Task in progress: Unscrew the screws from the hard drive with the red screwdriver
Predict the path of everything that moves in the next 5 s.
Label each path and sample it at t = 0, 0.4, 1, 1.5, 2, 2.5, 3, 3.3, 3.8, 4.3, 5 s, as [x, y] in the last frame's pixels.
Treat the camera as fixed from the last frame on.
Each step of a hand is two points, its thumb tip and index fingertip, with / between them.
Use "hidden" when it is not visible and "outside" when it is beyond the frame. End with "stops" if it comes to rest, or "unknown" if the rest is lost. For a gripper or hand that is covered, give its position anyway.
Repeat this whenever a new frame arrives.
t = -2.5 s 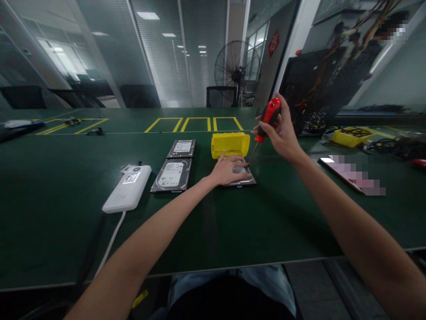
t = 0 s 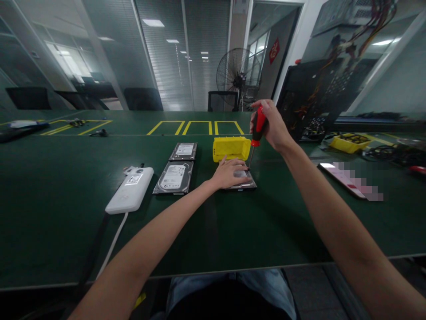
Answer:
right hand: [263, 106]/[253, 108] [256, 111]/[254, 107] [270, 102]/[258, 112] [275, 102]/[261, 110] [264, 109]/[270, 112] [262, 108]/[268, 109] [264, 108]/[264, 107] [262, 109]/[263, 110] [259, 111]/[259, 110] [261, 108]/[258, 111] [270, 107]/[258, 112]

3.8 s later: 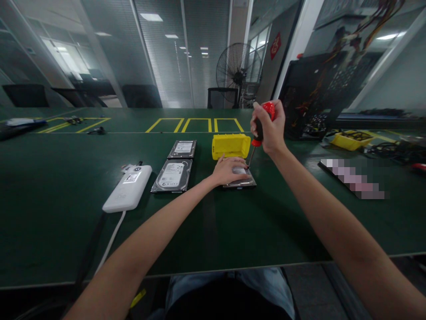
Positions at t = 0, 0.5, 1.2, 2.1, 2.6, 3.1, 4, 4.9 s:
right hand: [259, 106]/[260, 105] [262, 103]/[259, 107] [271, 102]/[258, 108] [278, 99]/[254, 111] [284, 98]/[258, 112] [276, 100]/[257, 111] stops

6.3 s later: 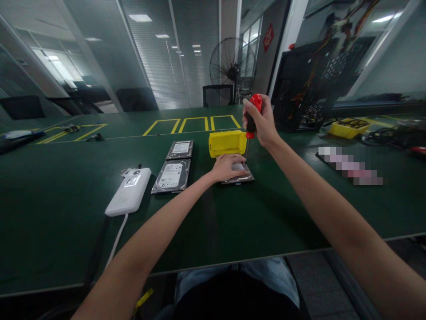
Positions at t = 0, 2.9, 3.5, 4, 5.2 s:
red and black screwdriver: [252, 126] hidden [253, 127] [280, 102] [259, 167]

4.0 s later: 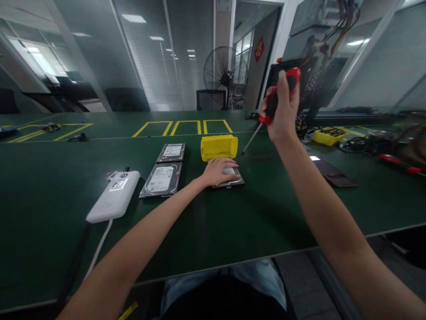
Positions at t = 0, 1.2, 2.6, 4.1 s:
red and black screwdriver: [267, 111] [249, 171] [247, 170] [260, 130]
right hand: [276, 82]/[275, 79] [237, 163]/[242, 159] [240, 159]/[248, 156] [264, 127]/[280, 103]

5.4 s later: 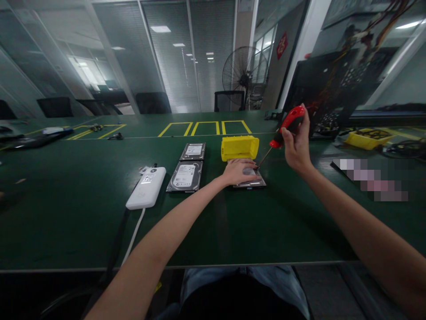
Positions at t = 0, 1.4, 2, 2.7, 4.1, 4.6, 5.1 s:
red and black screwdriver: [282, 134] [277, 136] [277, 136] [271, 134] [268, 134] stops
right hand: [283, 132]/[301, 106] [276, 133]/[296, 106] [276, 133]/[292, 107] [267, 132]/[274, 117] [268, 100]/[269, 113] [267, 100]/[268, 113] [267, 104]/[265, 111]

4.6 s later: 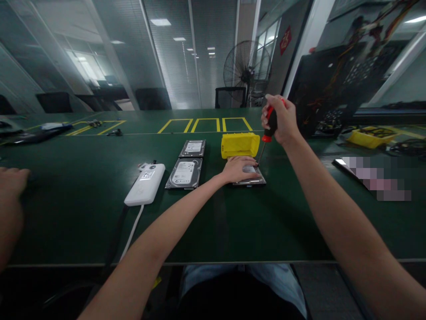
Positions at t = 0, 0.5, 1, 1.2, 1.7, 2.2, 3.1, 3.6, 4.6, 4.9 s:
right hand: [269, 95]/[270, 109] [269, 99]/[267, 107] [255, 108]/[262, 108] [256, 108]/[266, 108] [265, 106]/[265, 106] [259, 109]/[267, 109] [287, 88]/[269, 105] [284, 90]/[265, 109] [274, 90]/[255, 112] [283, 90]/[264, 107]

